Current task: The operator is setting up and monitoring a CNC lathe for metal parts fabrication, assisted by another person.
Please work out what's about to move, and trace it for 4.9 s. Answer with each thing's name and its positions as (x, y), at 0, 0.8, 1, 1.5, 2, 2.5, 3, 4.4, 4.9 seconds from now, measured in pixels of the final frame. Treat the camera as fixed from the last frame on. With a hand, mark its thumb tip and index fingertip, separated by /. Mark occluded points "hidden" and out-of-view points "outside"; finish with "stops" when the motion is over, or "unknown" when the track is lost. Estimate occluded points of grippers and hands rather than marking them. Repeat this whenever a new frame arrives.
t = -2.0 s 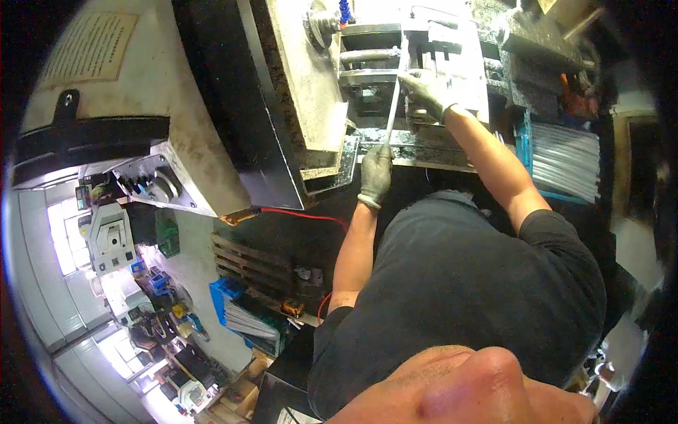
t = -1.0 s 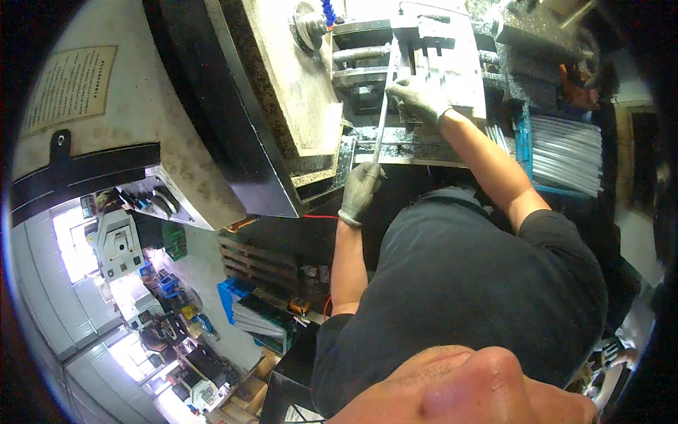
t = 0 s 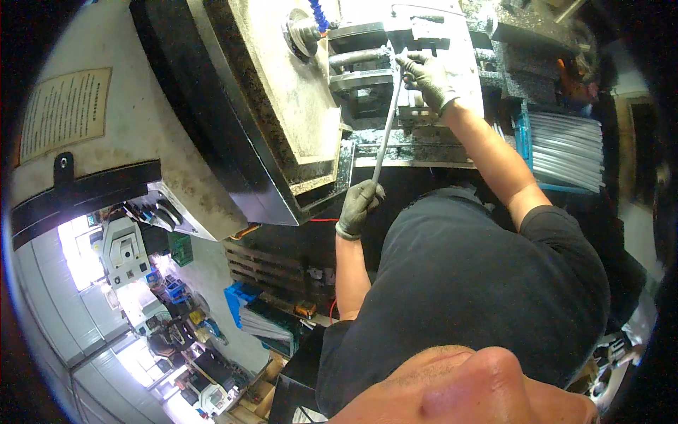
long silver metal tube: (390, 119) (384, 104) (384, 101) (394, 85) (395, 78) (396, 84) (395, 76) stops
left hand: (373, 183)/(381, 197) (373, 162)/(385, 175) (374, 158)/(386, 170) (404, 126)/(410, 137) (407, 121)/(415, 134) (406, 123)/(411, 134) (409, 118)/(418, 132) (410, 113)/(419, 125) (409, 113)/(419, 124)
right hand: (395, 59)/(398, 60) (435, 69)/(423, 67) (440, 67)/(427, 67) (463, 25)/(460, 11) (470, 28)/(457, 17) (387, 44)/(367, 43) outside outside (408, 9)/outside

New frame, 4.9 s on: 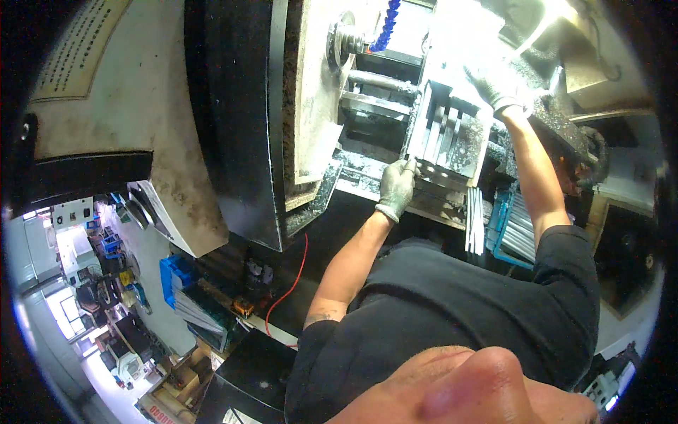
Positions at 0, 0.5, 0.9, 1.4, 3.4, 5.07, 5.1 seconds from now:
long silver metal tube: (418, 125) (418, 134) (414, 140) stops
blue segmented coolant hose: (389, 23) (389, 23) (389, 23) (389, 23) (409, 26) (390, 1) (391, 3)
orange air blow gun with red hose: (203, 227) (203, 227) (203, 227) (203, 227) (221, 187) hidden hidden
left hand: (413, 160)/(418, 174) (405, 175)/(409, 176) (295, 285)/(301, 268) (130, 217)/(120, 201) (201, 194)/(209, 174) outside outside
right hand: (458, 64)/(476, 55) (463, 56)/(474, 46) (470, 61)/(483, 57) (431, 139)/(436, 122) (403, 24)/(408, 32) (356, 21)/(357, 18) (357, 19)/(359, 17)

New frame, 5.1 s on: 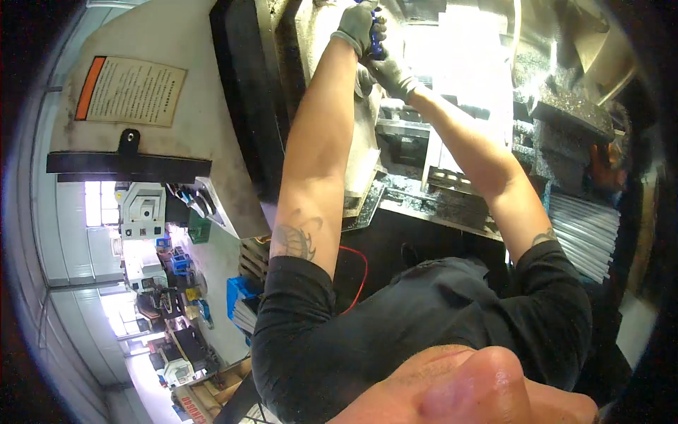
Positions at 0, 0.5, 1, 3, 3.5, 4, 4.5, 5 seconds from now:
blue segmented coolant hose: (376, 37) (368, 38) (382, 31) (402, 5) (398, 8) (399, 15) (398, 15) (391, 14)
left hand: (376, 2)/(383, 11) outside/(361, 2) outside outside outside outside unknown
right hand: (357, 57)/(360, 55) (352, 53)/(355, 58) (374, 44)/(380, 46) (398, 14)/(400, 26) (386, 15)/(392, 26) (384, 33)/(394, 47) (392, 44)/(397, 38) (378, 34)/(392, 45)

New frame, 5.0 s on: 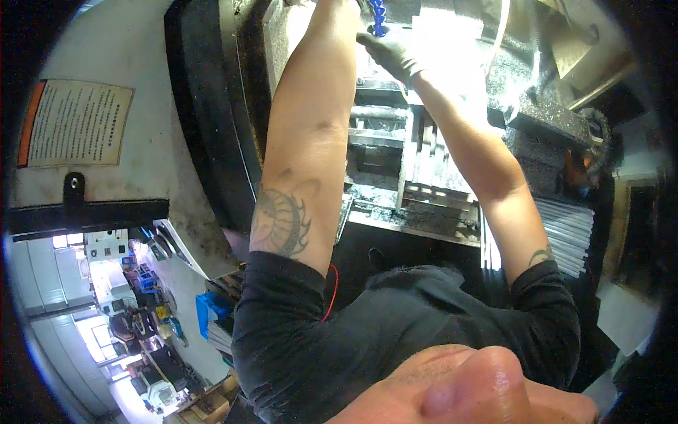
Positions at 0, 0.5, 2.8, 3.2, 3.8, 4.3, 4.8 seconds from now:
blue segmented coolant hose: (378, 16) (386, 18) (367, 27) (380, 30) (367, 37) (368, 41) (364, 45)
right hand: (356, 36)/(370, 48) (366, 17)/(378, 36) (351, 39)/(354, 43) (365, 45)/(370, 48) (360, 38)/(361, 48) (356, 43)/(362, 54) (346, 46)/(356, 55)

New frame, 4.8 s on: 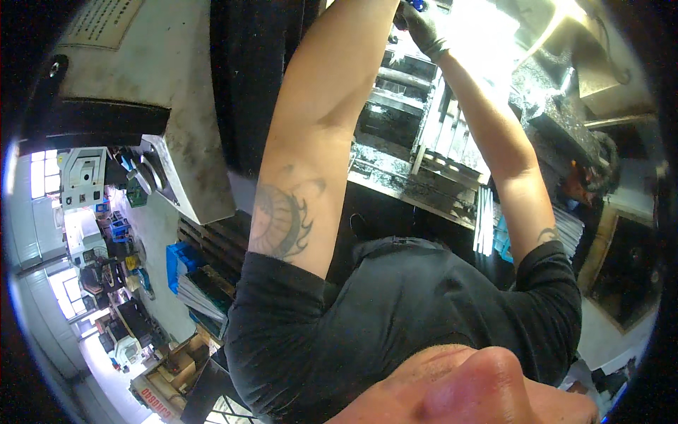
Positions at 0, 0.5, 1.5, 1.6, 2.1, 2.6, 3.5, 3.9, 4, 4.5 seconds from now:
blue segmented coolant hose: (417, 5) (412, 2) outside outside (428, 0) (430, 1) (426, 11) stops
left hand: outside outside (276, 250)/(281, 245) (277, 256)/(281, 253) (283, 272)/(286, 272) (283, 263)/(285, 262) (286, 265)/(289, 264) (291, 259)/(291, 258) (301, 251)/(300, 247) outside
right hand: (398, 1)/(404, 13) (385, 1)/(389, 6) outside outside outside outside outside (420, 35)/(422, 13) (416, 35)/(420, 12) (399, 31)/(405, 4)

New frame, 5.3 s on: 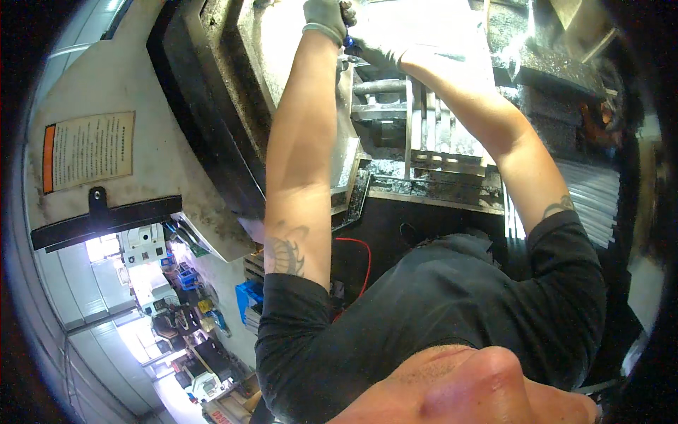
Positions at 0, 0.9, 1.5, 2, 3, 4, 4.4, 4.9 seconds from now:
blue segmented coolant hose: (347, 34) (359, 39) (371, 34) (365, 39) (353, 20) (360, 13) (361, 13) (374, 21)
left hand: outside outside outside outside/(363, 1) outside outside outside outside
right hand: (365, 30)/(365, 8) (376, 33)/(371, 16) (376, 39)/(368, 28) (373, 47)/(364, 41) (348, 53)/(358, 41) (349, 21)/(354, 29) (345, 25)/(359, 34) (355, 37)/(360, 38)

